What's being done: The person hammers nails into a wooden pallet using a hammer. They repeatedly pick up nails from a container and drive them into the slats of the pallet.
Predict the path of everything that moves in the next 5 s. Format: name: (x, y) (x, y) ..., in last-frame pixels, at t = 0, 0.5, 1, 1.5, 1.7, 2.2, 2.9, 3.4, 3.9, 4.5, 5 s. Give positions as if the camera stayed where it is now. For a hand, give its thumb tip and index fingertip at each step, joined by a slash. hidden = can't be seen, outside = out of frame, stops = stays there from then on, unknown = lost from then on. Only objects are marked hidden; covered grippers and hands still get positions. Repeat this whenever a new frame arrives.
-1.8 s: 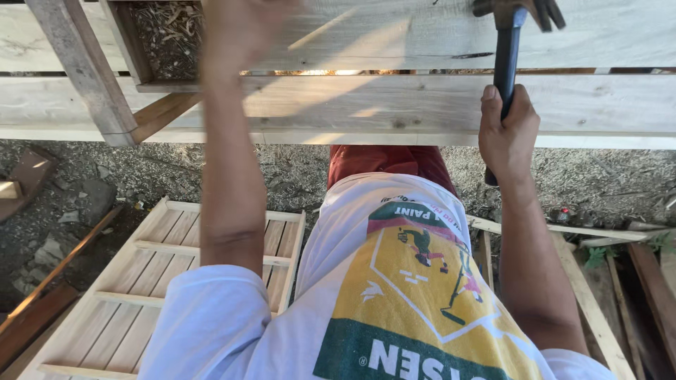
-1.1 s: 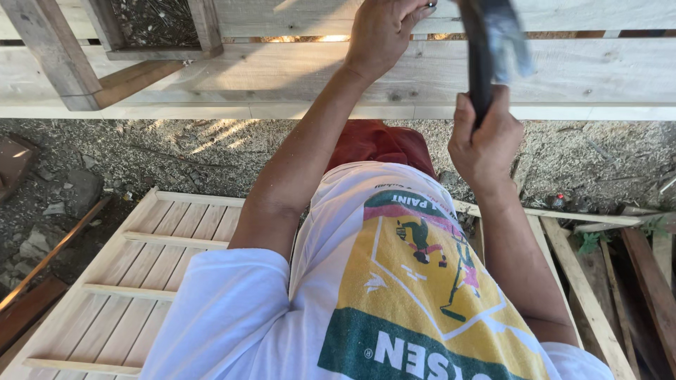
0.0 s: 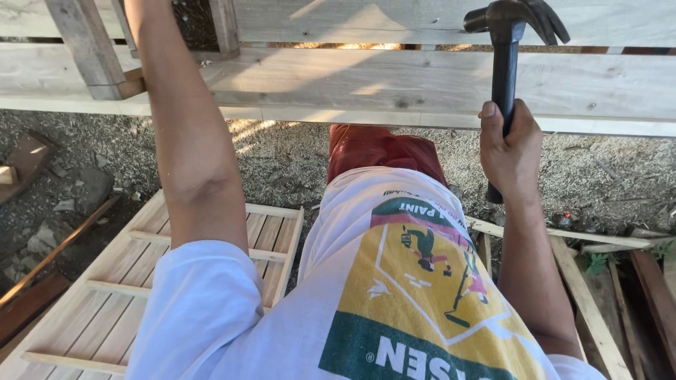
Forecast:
black claw hammer: (505, 74) (495, 81) (492, 106) (516, 82) (506, 75) (515, 66) (518, 37) (545, 46) (651, 58) (613, 114) (474, 70)
yellow-handled chisel: hidden hidden hidden hidden hidden outside (344, 61) (365, 68) (362, 67) (359, 67) (350, 30)
right hand: (490, 101)/(491, 119) (481, 109)/(484, 128) (480, 130)/(476, 144) (503, 101)/(489, 121) (506, 87)/(487, 111) (505, 73)/(498, 98) (511, 60)/(501, 83) (532, 70)/(522, 87) (545, 140)/(559, 119) (494, 109)/(503, 107) (473, 103)/(489, 102)

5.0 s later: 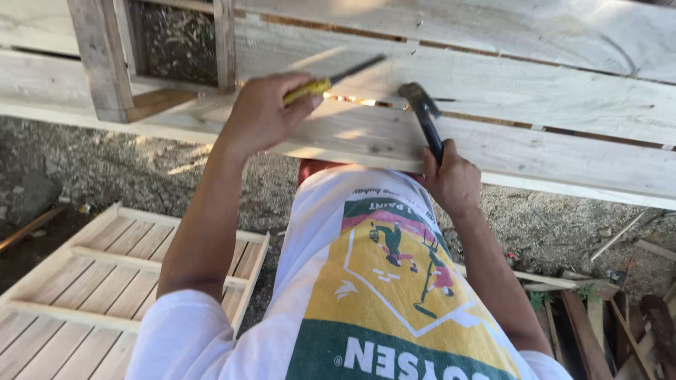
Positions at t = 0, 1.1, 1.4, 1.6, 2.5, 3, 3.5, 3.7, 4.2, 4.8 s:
black claw hammer: (428, 127) (431, 128) (432, 120) (442, 118) (464, 106) (461, 115) (463, 107) (463, 92) (450, 92) (472, 65)
yellow-handled chisel: (330, 82) (349, 50) (350, 45) (358, 23) (334, 31) (356, 22) (343, 41) stops
left hand: (318, 107)/(313, 89) (340, 59)/(334, 48) (340, 50)/(330, 40) (338, 15)/(328, 10) (364, 20)/(356, 15) (352, 7)/(347, 8) (353, 10)/(351, 44) (362, 5)/(354, 45) (371, 4)/(359, 47) outside/(359, 39)
right hand: (426, 153)/(439, 154) (429, 149)/(439, 153) (431, 144)/(437, 150) (434, 140)/(437, 150) (452, 132)/(446, 143) (450, 138)/(446, 151) (453, 128)/(447, 143) (447, 117)/(449, 130) (432, 110)/(440, 112) (452, 96)/(452, 103)

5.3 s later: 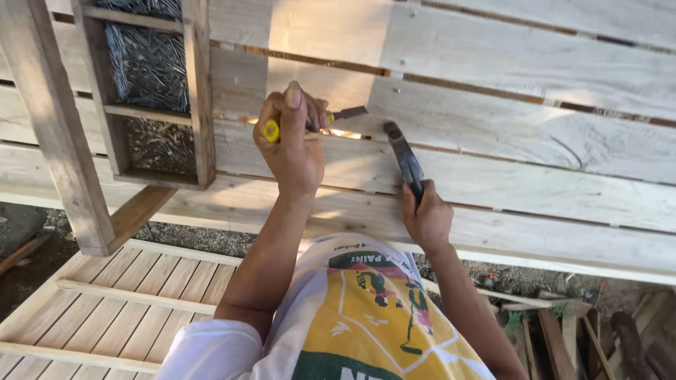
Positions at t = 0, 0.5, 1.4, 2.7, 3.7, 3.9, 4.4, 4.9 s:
black claw hammer: (408, 169) (413, 174) (617, 187) (434, 93) (454, 34) (608, 159) (449, 47) (447, 44)
yellow-handled chisel: (317, 121) outside outside outside outside outside outside outside
left hand: (292, 96)/(299, 123) outside outside outside outside outside outside outside
right hand: (407, 187)/(418, 189) (412, 193)/(424, 200) (503, 205)/(492, 185) (422, 117)/(434, 120) (446, 77)/(454, 88) (485, 96)/(486, 94) (442, 79)/(453, 89) (443, 70)/(454, 75)

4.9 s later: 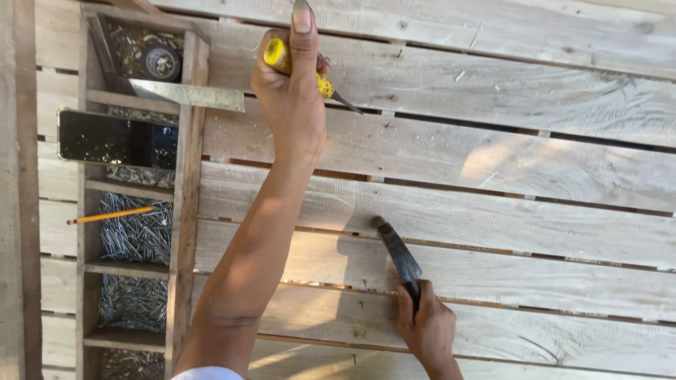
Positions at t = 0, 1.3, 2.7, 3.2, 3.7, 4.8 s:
black claw hammer: (404, 264) (467, 235) outside (591, 26) (475, 108) (447, 145)
yellow-handled chisel: (315, 80) (328, 77) (277, 73) (274, 54) (299, 72) (324, 39)
left hand: (301, 34)/(311, 68) (362, 29)/(350, 73) (332, 5)/(321, 64) outside/(328, 54) (356, 36)/(340, 80) outside/(344, 42)
right hand: (402, 289)/(413, 290) (450, 258)/(439, 266) (632, 133)/(580, 119) (490, 95)/(494, 95) (459, 152)/(460, 173) (426, 195)/(433, 205)

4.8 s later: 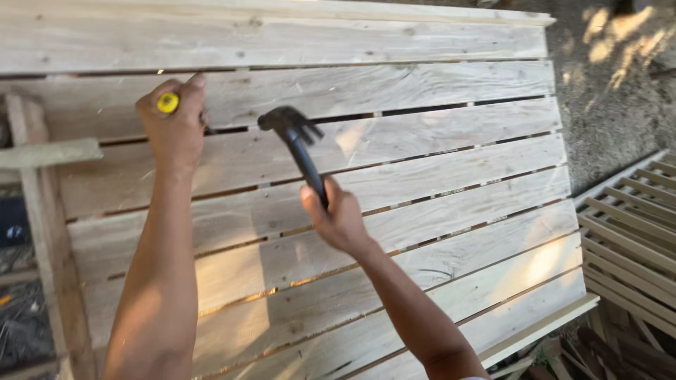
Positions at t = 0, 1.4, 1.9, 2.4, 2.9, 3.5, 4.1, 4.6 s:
black claw hammer: (303, 158) (390, 150) (274, 154) (431, 222) (349, 192) (317, 196) (390, 202) (309, 239)
yellow-handled chisel: (173, 106) (164, 124) (170, 133) (200, 237) (174, 316) stops
left hand: (198, 86)/(199, 115) (201, 104)/(206, 125) (202, 105)/(205, 129) (235, 232)/(188, 210) (227, 245)/(159, 238) (225, 239)/(198, 237) (233, 238)/(199, 231) (235, 242)/(199, 233)
right hand: (306, 197)/(318, 205) (320, 166)/(316, 164) (293, 170)/(304, 173) (362, 229)/(356, 210) (317, 229)/(321, 216) (327, 239)/(333, 236) (348, 247)/(346, 245) (314, 264)/(326, 261)

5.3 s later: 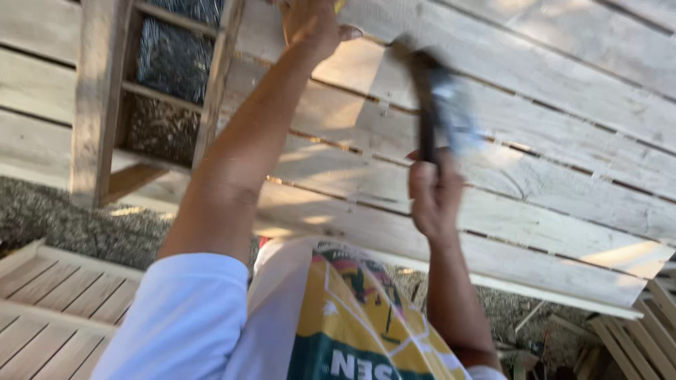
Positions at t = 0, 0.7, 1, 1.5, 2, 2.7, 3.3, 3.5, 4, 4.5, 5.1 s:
black claw hammer: (429, 121) (566, 307) (409, 134) (416, 142) (385, 196) (422, 178) (406, 210) (407, 263) (372, 251) (371, 240) (356, 242)
wooden tool caddy with nail compartments: (164, 47) (164, 47) (164, 47) (164, 47) (164, 47) (164, 47) (164, 47) (164, 47) (164, 47) outside outside
left hand: (351, 44)/outside (328, 94)/(302, 27) (325, 97)/(297, 32) (320, 101)/(304, 46) (313, 171)/(309, 106) (308, 158)/(304, 96) (309, 153)/(311, 84) (309, 168)/(305, 113) (133, 171)/(93, 124) (3, 95)/outside (237, 132)/(223, 92)
right hand: (423, 169)/(419, 165) (510, 293)/(477, 248) (415, 171)/(402, 187) (415, 170)/(402, 184) (395, 219)/(394, 220) (411, 218)/(405, 215) (407, 221)/(394, 230) (403, 275)/(387, 277) (358, 273)/(340, 275) (357, 263)/(337, 264) (347, 261)/(327, 270)

